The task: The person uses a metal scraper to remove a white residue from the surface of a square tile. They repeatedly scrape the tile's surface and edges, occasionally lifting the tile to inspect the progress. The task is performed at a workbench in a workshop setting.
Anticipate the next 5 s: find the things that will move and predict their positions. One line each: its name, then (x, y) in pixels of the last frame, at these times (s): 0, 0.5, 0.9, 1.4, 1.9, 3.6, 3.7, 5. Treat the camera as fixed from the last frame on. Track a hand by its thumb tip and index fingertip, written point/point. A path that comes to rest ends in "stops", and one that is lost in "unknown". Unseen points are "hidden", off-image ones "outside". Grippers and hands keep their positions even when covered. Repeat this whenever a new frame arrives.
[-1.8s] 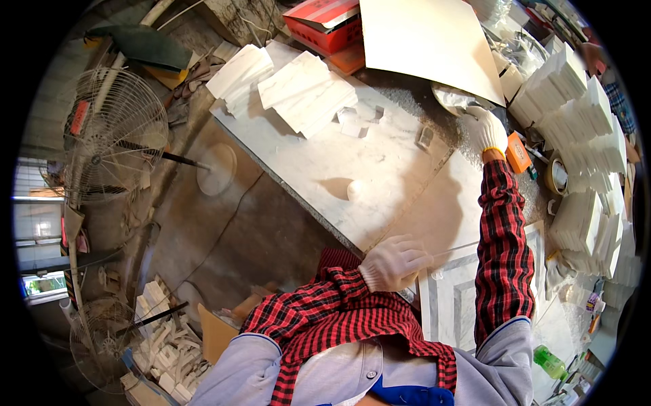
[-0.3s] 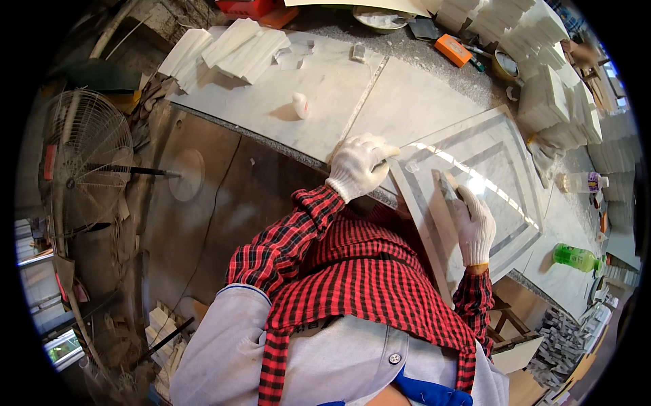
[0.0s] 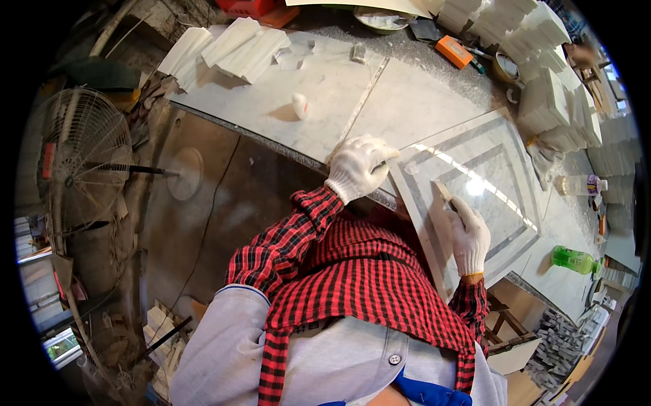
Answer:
flat metal scraper blade: (445, 193) (443, 190) (444, 195) (444, 194) (446, 196) (386, 29) (388, 29) (422, 167)
left hand: (386, 166)/(394, 155) (386, 166)/(394, 155) (387, 165)/(395, 155) (386, 165)/(395, 155) (386, 165)/(395, 155) (389, 168)/(398, 155) (389, 169)/(397, 155) (375, 149)/(390, 136)
right hand: (454, 215)/(454, 200) (453, 211)/(454, 195) (454, 218)/(455, 203) (456, 217)/(456, 202) (458, 217)/(459, 204) (394, 34)/(394, 32) (395, 35)/(395, 31) (431, 188)/(434, 173)

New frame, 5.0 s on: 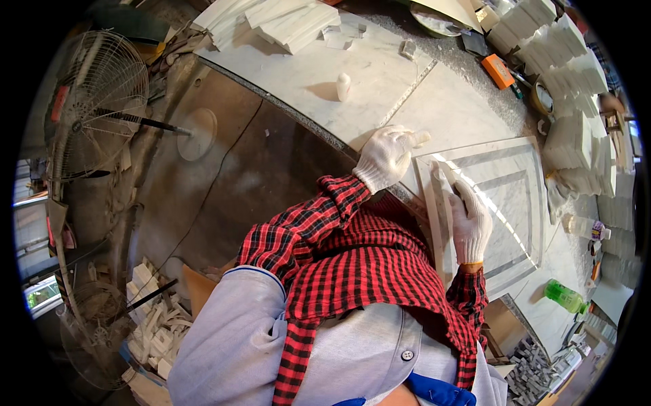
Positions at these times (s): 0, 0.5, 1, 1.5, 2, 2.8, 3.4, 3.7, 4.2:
flat metal scraper blade: (449, 175) (440, 192) (438, 177) (439, 188) (438, 174) (510, 197) (513, 194) stops
small white glue bottle: (344, 87) (344, 87) (344, 87) (344, 87) (344, 87) (344, 87) (371, 125) (399, 179) (415, 185)
left hand: (408, 147)/(426, 138) (408, 148)/(425, 139) (409, 148)/(425, 141) (409, 150)/(423, 143) (410, 151)/(424, 144) (352, 110)/(313, 83) (374, 134)/(357, 125) (400, 187)/(389, 178) (405, 189)/(392, 188)
right hand: (454, 197)/(459, 183) (446, 210)/(449, 198) (445, 200)/(448, 184) (445, 211)/(448, 197) (443, 197)/(446, 184) (509, 215)/(515, 209) (512, 211)/(516, 205) stops

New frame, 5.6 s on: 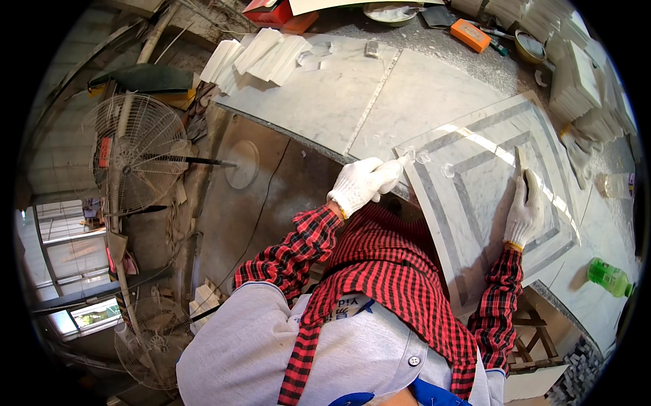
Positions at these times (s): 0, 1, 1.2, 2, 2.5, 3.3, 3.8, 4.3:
small white glue bottle: (392, 170) (403, 176) (403, 175) (411, 177) (429, 184) (402, 164) (319, 95) (317, 97)
left hand: (394, 170)/(383, 182) (405, 178)/(396, 186) (407, 175)/(396, 186) (410, 183)/(405, 188) (429, 188)/(416, 195) (401, 170)/(404, 163) (328, 98)/(312, 91) (333, 102)/(308, 92)

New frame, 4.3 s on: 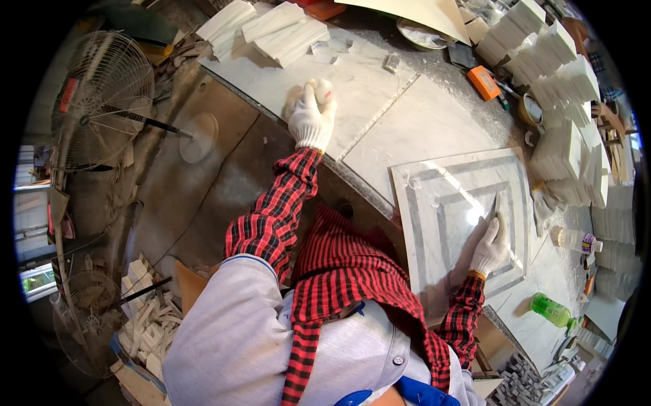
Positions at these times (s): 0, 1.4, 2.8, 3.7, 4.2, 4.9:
flat metal scraper blade: (496, 205) (434, 52) (485, 202) (495, 225) stops
left hand: (333, 101)/(311, 83) (339, 112)/(313, 87) (387, 227)/(396, 194) (404, 194)/(405, 154) (419, 210)/(421, 168) (442, 209)/(439, 165)
right hand: (495, 221)/(499, 214) (439, 54)/(436, 51) (488, 220)/(491, 211) (495, 244)/(500, 236) stops

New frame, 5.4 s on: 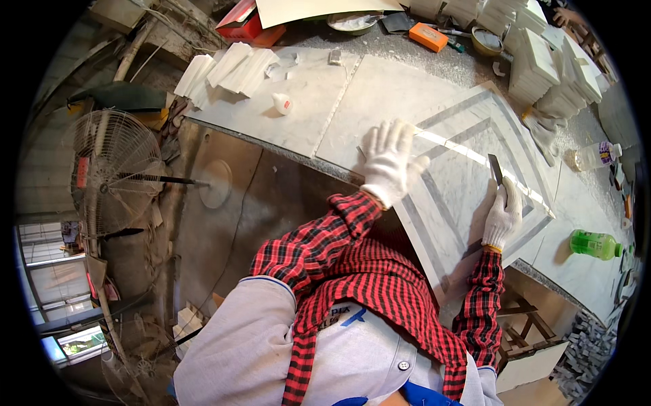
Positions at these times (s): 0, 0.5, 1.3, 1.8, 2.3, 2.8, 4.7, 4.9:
flat metal scraper blade: (496, 170) (497, 170) (496, 171) (498, 174) (494, 169) (482, 186) (430, 159) (428, 157)
left hand: (426, 160)/(408, 124) (469, 196)/(463, 155) (480, 188)/(469, 152) (471, 187)/(457, 149) (460, 155)/(461, 142) (465, 193)/(461, 190) (385, 183)/(377, 136) (386, 184)/(378, 137)
right hand: (502, 188)/(506, 178) (502, 189)/(506, 179) (503, 189)/(506, 178) (500, 189)/(509, 179) (498, 187)/(506, 176) (487, 208)/(494, 194) (436, 177)/(440, 163) (433, 174)/(436, 158)

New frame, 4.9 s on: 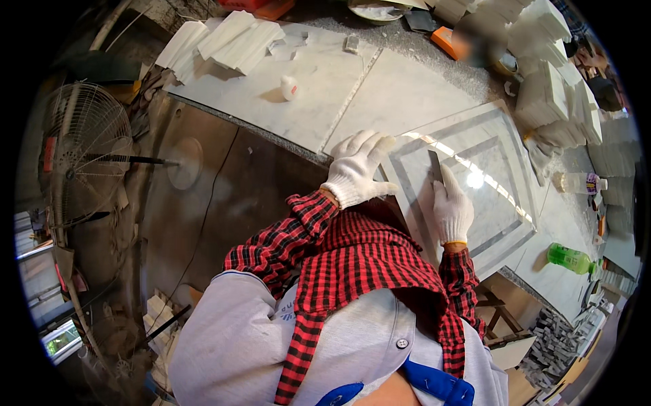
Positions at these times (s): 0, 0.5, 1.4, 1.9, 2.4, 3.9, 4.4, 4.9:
flat metal scraper blade: (435, 165) (430, 168) (415, 186) (437, 175) (431, 168) (403, 163) (405, 150) (396, 154)
left hand: (391, 188)/(390, 139) (391, 190)/(390, 141) (398, 188)/(386, 135) (381, 179)/(383, 136) (384, 178)/(385, 139) (384, 177)/(384, 136) (385, 176)/(382, 133) (383, 175)/(380, 130)
right hand: (439, 183)/(442, 166) (429, 188)/(436, 170) (416, 209)/(421, 192) (436, 196)/(442, 180) (432, 186)/(437, 172) (407, 182)/(409, 161) (411, 169)/(412, 153) (401, 172)/(403, 154)

